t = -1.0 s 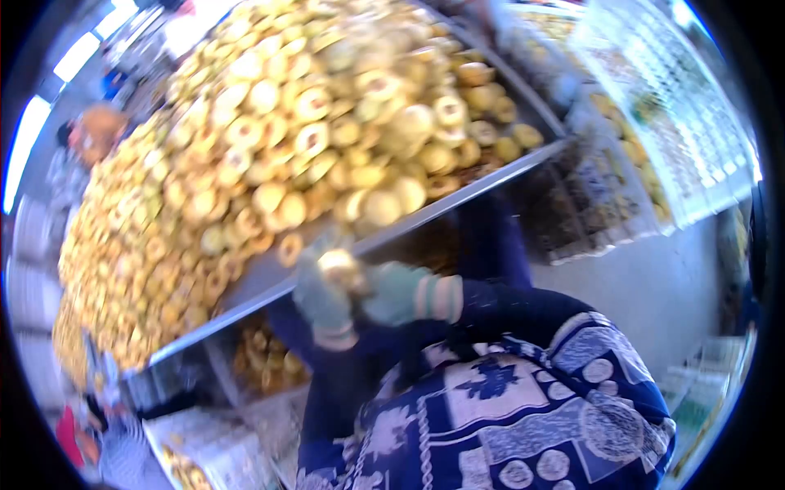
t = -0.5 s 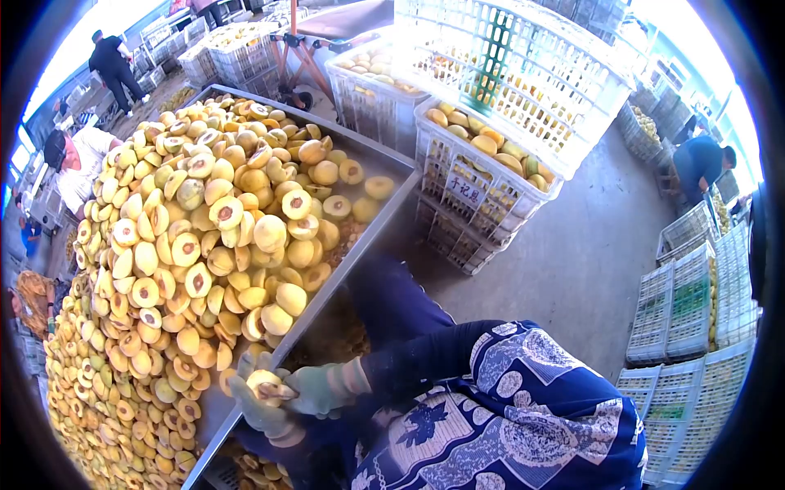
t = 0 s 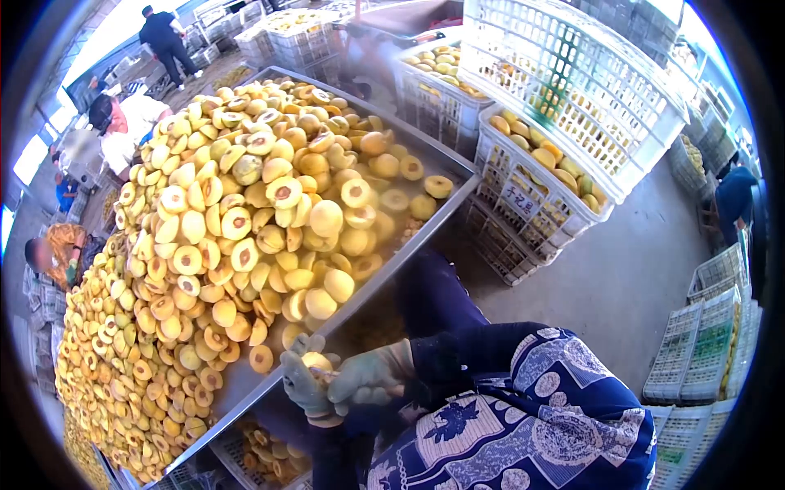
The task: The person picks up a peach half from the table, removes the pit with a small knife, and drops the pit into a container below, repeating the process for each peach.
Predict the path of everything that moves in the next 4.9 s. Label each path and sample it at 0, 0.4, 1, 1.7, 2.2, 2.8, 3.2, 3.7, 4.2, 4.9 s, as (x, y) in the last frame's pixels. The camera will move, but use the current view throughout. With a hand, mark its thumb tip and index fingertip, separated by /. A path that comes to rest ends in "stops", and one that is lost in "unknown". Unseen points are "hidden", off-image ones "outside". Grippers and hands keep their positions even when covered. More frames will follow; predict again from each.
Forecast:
small pitting knife: (329, 375) (337, 381) (325, 383) (325, 362) (301, 367) (318, 374) (323, 374) (338, 366) (327, 366) (343, 361)
yellow peach half: (261, 359) (261, 359) (261, 359) (261, 359) (267, 361) (300, 364) (306, 362) (325, 355) (311, 358) (294, 370)
left hand: (282, 354)/(300, 336) (286, 354)/(309, 337) (281, 357)/(298, 338) (228, 409)/(213, 408) (260, 353)/(261, 346) (271, 358)/(282, 335) (279, 356)/(289, 336) (292, 345)/(308, 323) (277, 348)/(304, 333) (268, 356)/(283, 343)
right hand: (333, 392)/(343, 404) (337, 400)/(351, 408) (331, 384)/(336, 402) (319, 374)/(329, 390) (297, 382)/(312, 385) (314, 385)/(325, 382) (328, 391)/(340, 400) (339, 370)/(350, 385) (325, 378)/(337, 383) (349, 369)/(352, 362)

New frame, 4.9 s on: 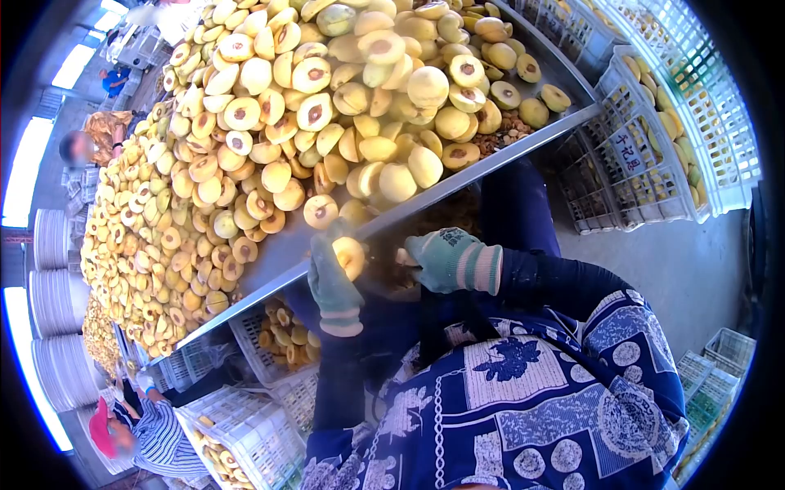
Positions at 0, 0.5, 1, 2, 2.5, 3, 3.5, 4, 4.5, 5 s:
small pitting knife: (406, 257) (413, 249) (388, 241) (383, 272) (387, 278) (387, 282) (408, 260) (418, 247) (374, 248) (392, 258)
yellow peach half: (321, 212) (321, 212) (316, 217) (363, 258) (370, 262) (372, 259) (312, 278) hidden hidden hidden
yellow peach half: (356, 214) (356, 214) (356, 214) (356, 214) (356, 214) (356, 214) (356, 214) (351, 207) (348, 240) (368, 248)
left hand: (320, 236)/(340, 221) (267, 271)/(264, 265) (323, 207)/(317, 205) (323, 247)/(342, 225) (336, 245)/(357, 224) (341, 242)/(358, 221) (290, 262)/(283, 248) (363, 209)/(351, 193) (308, 219)/(352, 216) (358, 238)/(349, 219)
right hand: (410, 269)/(415, 261) (414, 257)/(423, 251) (378, 250)/(384, 241) (380, 288)/(390, 274) (381, 283)/(380, 276) (382, 307)/(387, 318) (398, 268)/(398, 294) (406, 263)/(414, 274) (362, 271)/(367, 257) (396, 284)/(400, 274)

